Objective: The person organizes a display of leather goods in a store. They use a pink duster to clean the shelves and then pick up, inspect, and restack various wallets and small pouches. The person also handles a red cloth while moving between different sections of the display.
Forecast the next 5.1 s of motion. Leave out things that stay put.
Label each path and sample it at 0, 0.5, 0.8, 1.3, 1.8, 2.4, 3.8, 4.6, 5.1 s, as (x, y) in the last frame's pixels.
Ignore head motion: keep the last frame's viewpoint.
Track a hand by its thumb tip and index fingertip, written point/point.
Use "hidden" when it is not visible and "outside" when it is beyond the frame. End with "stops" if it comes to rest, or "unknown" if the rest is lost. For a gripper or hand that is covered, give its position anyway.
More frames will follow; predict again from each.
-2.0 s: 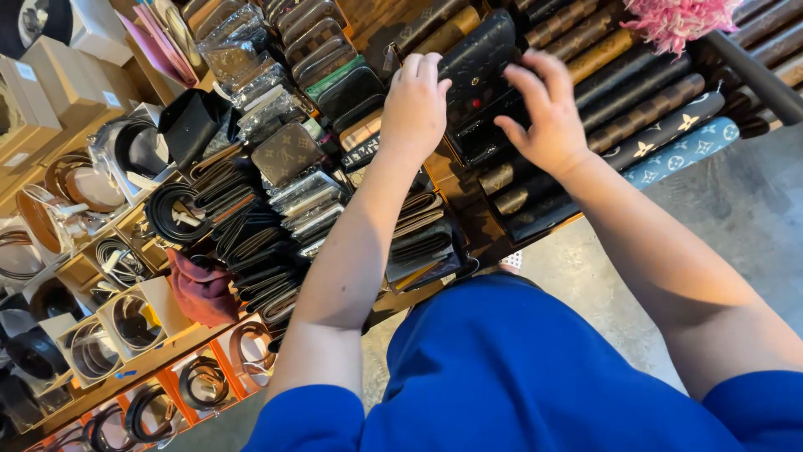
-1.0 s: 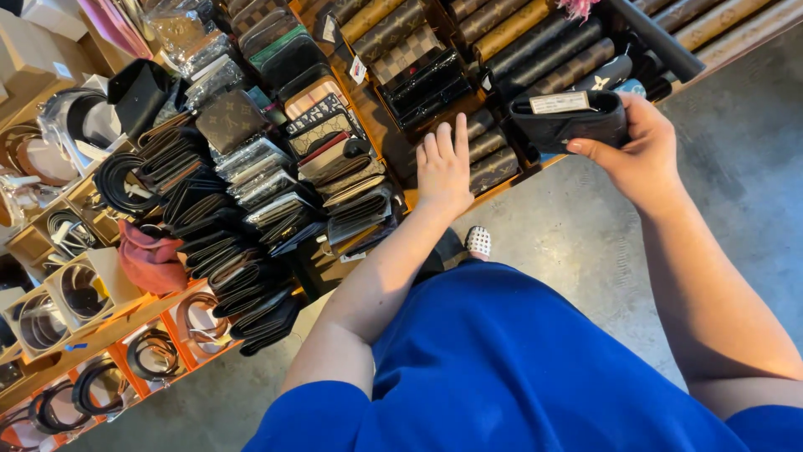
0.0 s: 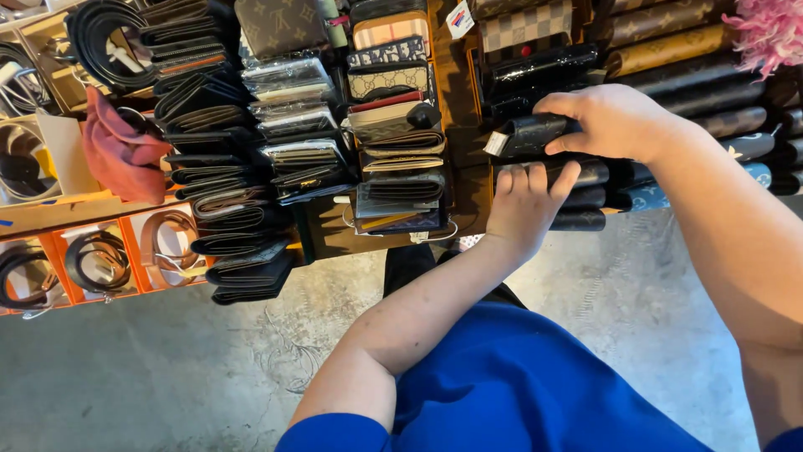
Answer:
black embossed wallet: (533, 136) (536, 144) (522, 151) (525, 147) (540, 137) (556, 153) stops
brown checkered wallet with red button: (526, 28) (526, 28) (526, 28) (526, 28) (526, 28) (526, 28) (566, 73) (580, 60) (560, 66)
glossy black wallet: (540, 67) (540, 67) (540, 67) (540, 67) (540, 67) (576, 78) (569, 99) (558, 94) (558, 94)
glossy black wallet: (533, 98) (533, 98) (533, 98) (533, 98) (533, 98) (533, 98) (569, 122) (556, 122) (556, 122)
left hand: (547, 188)/(569, 160) (544, 181)/(575, 161) (549, 182)/(565, 166) (560, 207)/(583, 197) (552, 234)/(574, 182) (543, 155)/(577, 69) (576, 136)/(562, 61) (572, 73)/(575, 44) (584, 17)/outside
right hand: (562, 151)/(547, 113) (553, 161)/(536, 124) (547, 159)/(533, 133) (522, 155)/(519, 133) (559, 149)/(555, 117) (564, 235)/(564, 204) (582, 242)/(575, 209) (567, 242)/(570, 208) (553, 246)/(568, 208)

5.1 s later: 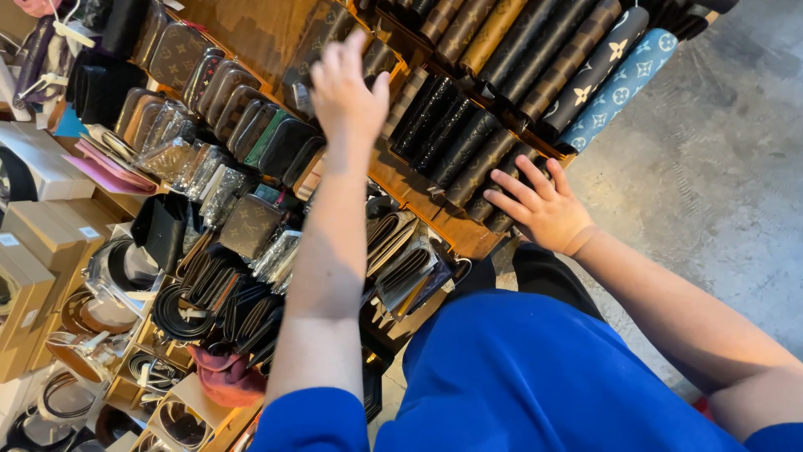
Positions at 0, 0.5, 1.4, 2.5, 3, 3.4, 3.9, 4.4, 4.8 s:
brown checkered wallet with red button: (404, 100) (404, 100) (404, 100) (393, 115) (397, 115) (369, 86) (518, 25) stops
glossy black wallet: (422, 116) (422, 116) (422, 116) (422, 116) (422, 116) (422, 116) (428, 103) (416, 93) (420, 92)
glossy black wallet: (442, 132) (442, 132) (442, 132) (442, 132) (442, 132) (442, 132) (443, 119) (432, 109) (434, 106)
orange tray of brown and mustard wallets: (349, 53) (366, 67) (350, 88) stops
left hand: (381, 74)/(358, 33) (375, 97)/(334, 59) (418, 167)/(390, 138) (502, 232)/(492, 164) (496, 208)/(460, 147) (426, 155)/(389, 121) (437, 146)/(402, 110) (424, 140)/(390, 98) (423, 145)/(394, 87)
right hand: (513, 217)/(488, 188) (515, 221)/(491, 191) (459, 210)/(451, 157) (395, 131)/(395, 91) (419, 95)/(401, 96) (413, 66)/(376, 50) (501, 146)/(497, 91) (518, 231)/(466, 169) (516, 194)/(471, 166)

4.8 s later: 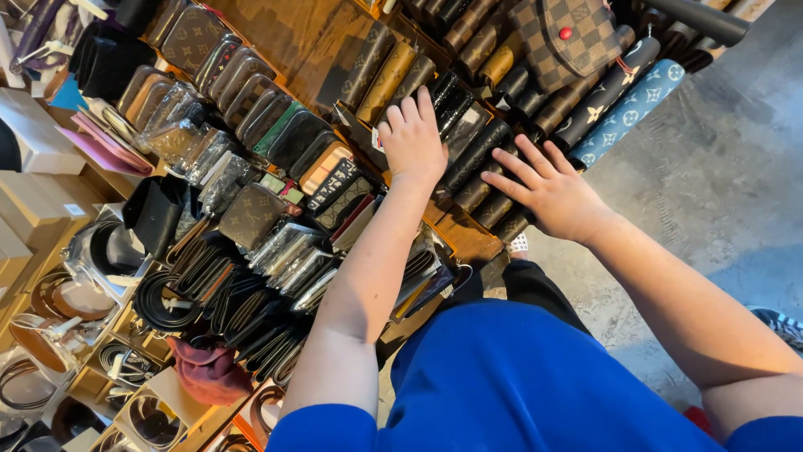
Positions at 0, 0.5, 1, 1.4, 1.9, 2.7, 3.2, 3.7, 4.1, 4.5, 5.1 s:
black embossed wallet: (476, 158) (476, 158) (462, 164) (454, 151) (452, 148) (449, 161) stops
glossy black wallet: (442, 97) (433, 93) (432, 92) (442, 86) (436, 87) (426, 125) stops
glossy black wallet: (454, 112) (447, 110) (446, 106) (456, 99) (443, 108) (437, 140) stops
orange tray of brown and mustard wallets: (385, 82) (385, 82) (385, 82) (385, 82) (385, 82) (380, 67) (383, 57) (376, 77) (381, 67) (395, 72) (392, 73)
left hand: (439, 150)/(419, 88) (452, 135)/(420, 79) (442, 128)/(419, 79) (441, 128)/(426, 77) (427, 133)/(417, 96) (376, 82)/(357, 45) (376, 76)/(355, 37) (440, 127)/(404, 84) (388, 71)/(347, 43) (398, 82)/(361, 54) (398, 81)/(358, 55)
right hand: (531, 205)/(490, 172) (513, 240)/(490, 170) (474, 144)/(470, 144) (476, 136)/(450, 122) (462, 131)/(443, 124) (441, 133)/(404, 103) (453, 136)/(404, 95) (503, 264)/(498, 223) (480, 242)/(479, 198) (487, 243)/(483, 201) (492, 242)/(485, 199)

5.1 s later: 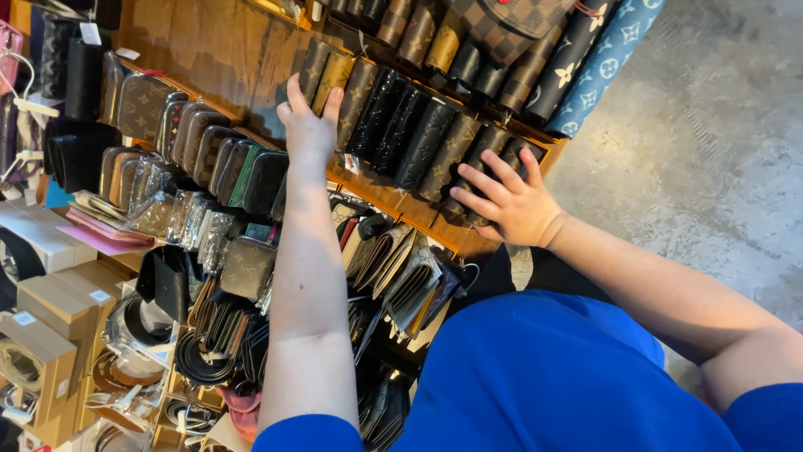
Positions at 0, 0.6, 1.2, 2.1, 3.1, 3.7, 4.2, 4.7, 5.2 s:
brown checkered wallet with red button: (508, 15) (508, 15) (543, 42) (472, 236) (442, 229) (403, 265) (402, 268) (413, 269) (413, 271)
black flap wallet: (164, 281) (164, 281) (164, 281) (164, 281) (164, 281) (164, 281) (247, 288) (252, 271) (254, 268)
orange tray of brown and mustard wallets: (331, 83) (362, 123) stops
left hand: (338, 90)/(293, 76) (502, 115)/(441, 81) (584, 165)/(539, 133) (456, 328)/(442, 318) (306, 384)/(286, 380) (236, 317)/(186, 292) (237, 316)/(216, 288) (261, 293)/(224, 279) (274, 287)/(220, 278)
right hand: (477, 226)/(456, 187) (548, 102)/(559, 27) (559, 61)/outside (486, 232)/(476, 223) (465, 228)/(453, 218) (429, 266)/(421, 251) (424, 267)/(419, 250) (438, 268)/(431, 252) (436, 268)/(432, 253)

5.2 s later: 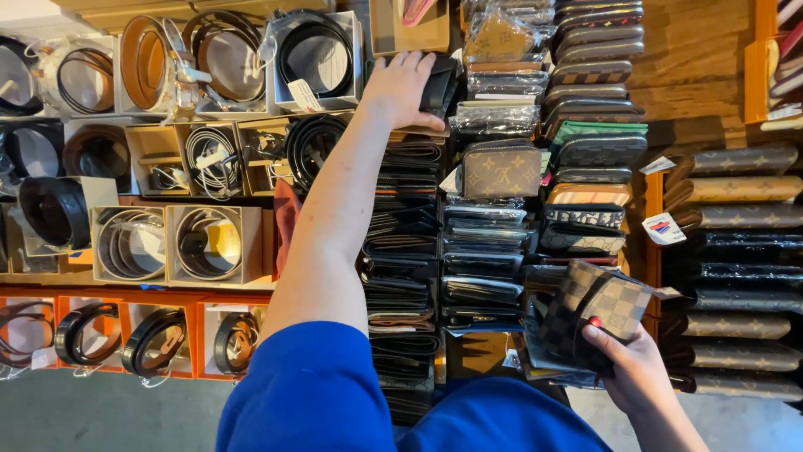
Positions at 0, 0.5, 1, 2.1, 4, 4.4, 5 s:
brown checkered wallet with red button: (595, 316) (592, 312) (599, 312) (607, 311) (564, 282) stops
pink fluffy duster: outside outside outside outside outside outside (462, 389)
shallow tan cardboard box: (409, 25) (409, 25) (409, 25) (409, 25) (370, 22) (343, 253) outside
white checkered wallets with pink lining: (419, 10) (419, 10) (414, 10) outside (506, 259) stops
black flap wallet: (432, 85) (430, 93) (403, 76) stops
left hand: (437, 127)/(427, 51) (422, 120)/(432, 64) (400, 18)/(377, 1) outside (288, 92)/(303, 80) (267, 345)/(290, 322) outside

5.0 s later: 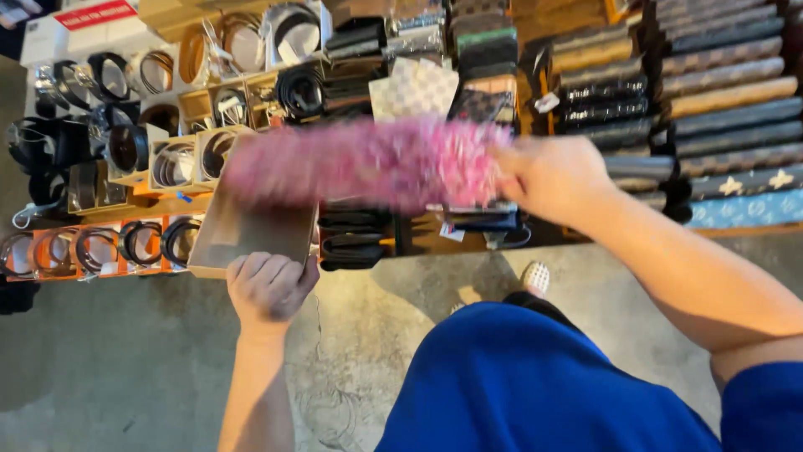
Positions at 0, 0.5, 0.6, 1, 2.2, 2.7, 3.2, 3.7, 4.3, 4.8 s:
pink fluffy duster: (370, 163) (726, 66) (780, 60) outside outside stops
shallow tan cardboard box: (257, 223) (355, 180) (375, 181) (498, 138) outside outside outside (552, 30) stops
left hand: (313, 252)/(295, 276) (386, 260)/(375, 281) (399, 264)/(389, 287) (545, 219)/(497, 220) outside (543, 19)/(536, 25) (539, 25)/(534, 32) (547, 135)/(543, 84) (561, 222)/(545, 186) (454, 192)/(437, 156)
right hand: (500, 189)/(509, 176) (727, 136)/(747, 125) (769, 135)/(788, 128) outside outside outside/(593, 8) outside/(611, 25) (566, 165)/(571, 104) (569, 248)/(562, 188) (498, 186)/(509, 149)

